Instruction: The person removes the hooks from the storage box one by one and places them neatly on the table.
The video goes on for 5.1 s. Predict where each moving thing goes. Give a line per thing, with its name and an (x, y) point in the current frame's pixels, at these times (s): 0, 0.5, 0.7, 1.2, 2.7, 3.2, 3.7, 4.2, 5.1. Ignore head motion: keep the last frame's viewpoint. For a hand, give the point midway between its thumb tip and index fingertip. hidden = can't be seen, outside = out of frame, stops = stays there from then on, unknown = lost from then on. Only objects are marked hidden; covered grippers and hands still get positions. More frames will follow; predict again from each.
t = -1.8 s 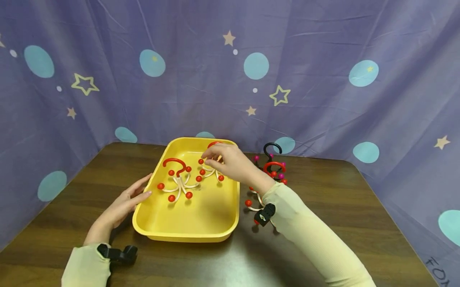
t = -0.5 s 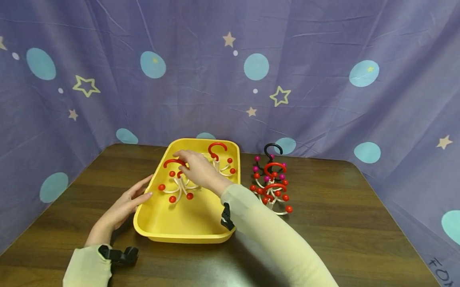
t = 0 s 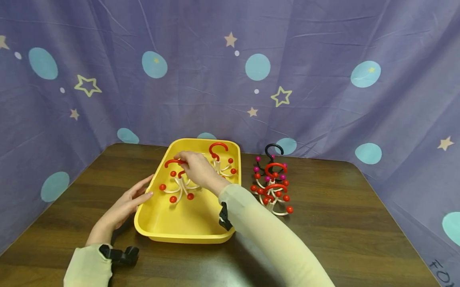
white multi-prong hanger with red hook: (180, 181) (184, 184) (185, 184) (192, 179) (255, 144) (273, 141) (291, 141) (302, 144) (300, 160)
right hand: (172, 162) (173, 162) (174, 162) (181, 156) (253, 117) (275, 114) (295, 115) (307, 119) (302, 138)

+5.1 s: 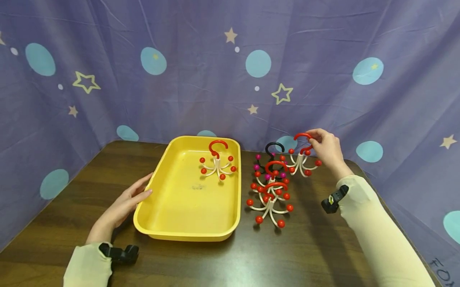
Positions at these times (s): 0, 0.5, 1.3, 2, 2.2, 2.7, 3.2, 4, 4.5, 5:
right hand: (303, 136) (307, 135) (297, 145) (294, 139) (289, 133) (270, 121) (243, 124) (216, 137) (212, 143) (212, 145)

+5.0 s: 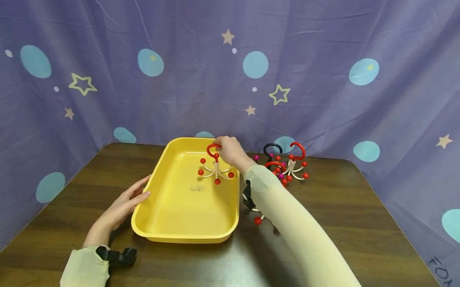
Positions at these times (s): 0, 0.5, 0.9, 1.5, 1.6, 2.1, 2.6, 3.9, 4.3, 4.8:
white multi-prong hanger with red hook: (216, 164) (217, 163) (217, 160) (226, 151) (228, 149) (245, 143) (267, 141) (309, 164) (306, 175) (307, 182)
right hand: (210, 146) (211, 146) (212, 142) (223, 129) (226, 127) (244, 116) (269, 111) (311, 138) (307, 152) (306, 160)

